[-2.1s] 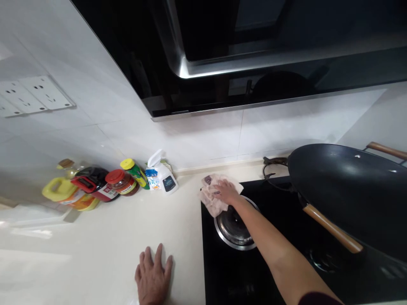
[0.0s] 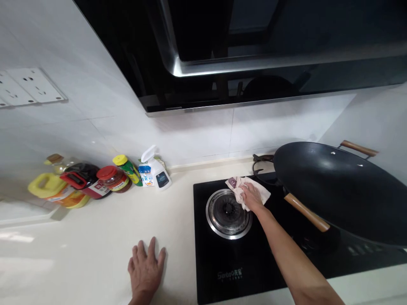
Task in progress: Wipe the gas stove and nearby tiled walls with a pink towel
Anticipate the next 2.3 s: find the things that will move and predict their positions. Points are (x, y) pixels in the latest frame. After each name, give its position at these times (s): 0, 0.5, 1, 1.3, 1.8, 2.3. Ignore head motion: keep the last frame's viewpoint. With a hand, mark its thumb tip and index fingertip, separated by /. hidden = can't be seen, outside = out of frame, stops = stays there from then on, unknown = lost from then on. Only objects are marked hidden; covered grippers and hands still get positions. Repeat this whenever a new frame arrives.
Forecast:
pink towel: (247, 191) (247, 191) (211, 196) (207, 226) (259, 237) (256, 203)
right hand: (243, 194)/(239, 188) (240, 183)/(244, 183) (199, 200)/(205, 201) (194, 233)/(196, 223) (254, 232)/(253, 222) (248, 201)/(248, 190)

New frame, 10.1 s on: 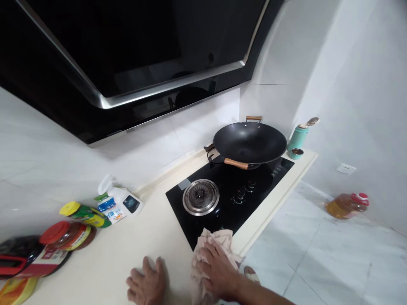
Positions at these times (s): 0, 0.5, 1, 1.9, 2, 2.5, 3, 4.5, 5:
pink towel: (214, 258) (225, 230) (229, 224) outside outside outside (243, 235) (238, 237) (214, 258)
left hand: (157, 256)/(145, 259) (171, 256)/(163, 249) (251, 238)/(240, 213) outside outside outside (260, 254)/(255, 229) (258, 254)/(254, 237) (228, 275)/(224, 255)
right hand: (201, 281)/(197, 261) (248, 205)/(247, 201) (258, 196)/(264, 190) stops

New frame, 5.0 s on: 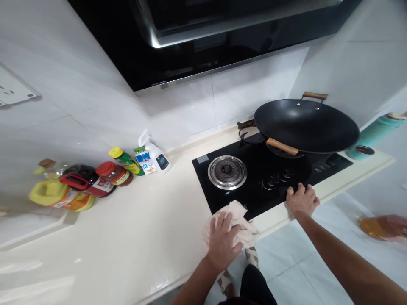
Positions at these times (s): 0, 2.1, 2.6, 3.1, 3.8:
pink towel: (230, 226) (191, 192) (153, 208) (120, 259) (199, 215)
left hand: (242, 244)/(241, 228) (199, 188)/(197, 181) (158, 200)/(154, 195) (128, 240)/(117, 243) (213, 213)/(206, 202)

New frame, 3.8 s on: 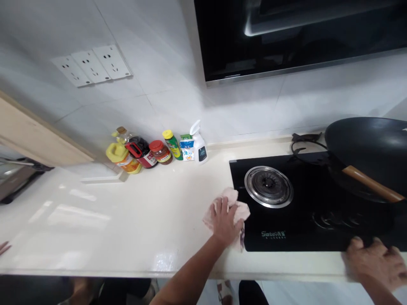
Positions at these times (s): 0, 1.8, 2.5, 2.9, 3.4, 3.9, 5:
pink towel: (226, 216) (161, 261) (263, 259) (283, 256) (304, 251) outside (303, 228)
left hand: (241, 220)/(236, 206) (166, 253)/(155, 249) (279, 271)/(257, 248) (276, 270)/(265, 249) (240, 227)/(232, 218) stops

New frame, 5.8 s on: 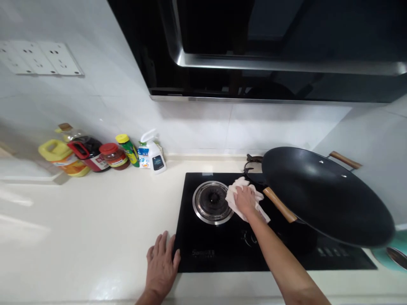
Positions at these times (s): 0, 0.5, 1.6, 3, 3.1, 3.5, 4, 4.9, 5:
pink towel: (245, 199) (225, 179) (220, 228) (188, 216) (195, 223) (231, 229) (245, 198) (256, 206) (254, 205)
left hand: (174, 250)/(173, 236) (175, 252)/(174, 237) (174, 251)/(174, 237) (175, 255)/(176, 239) (174, 254)/(175, 238) (158, 245)/(158, 232) (151, 238)/(146, 230) (153, 236)/(148, 229) (153, 236)/(148, 228)
right hand: (237, 192)/(238, 188) (215, 177)/(216, 172) (224, 244)/(214, 234) (187, 234)/(178, 221) (196, 244)/(186, 229) (230, 245)/(222, 225) (244, 203)/(237, 191) (253, 215)/(249, 204) (250, 213)/(247, 202)

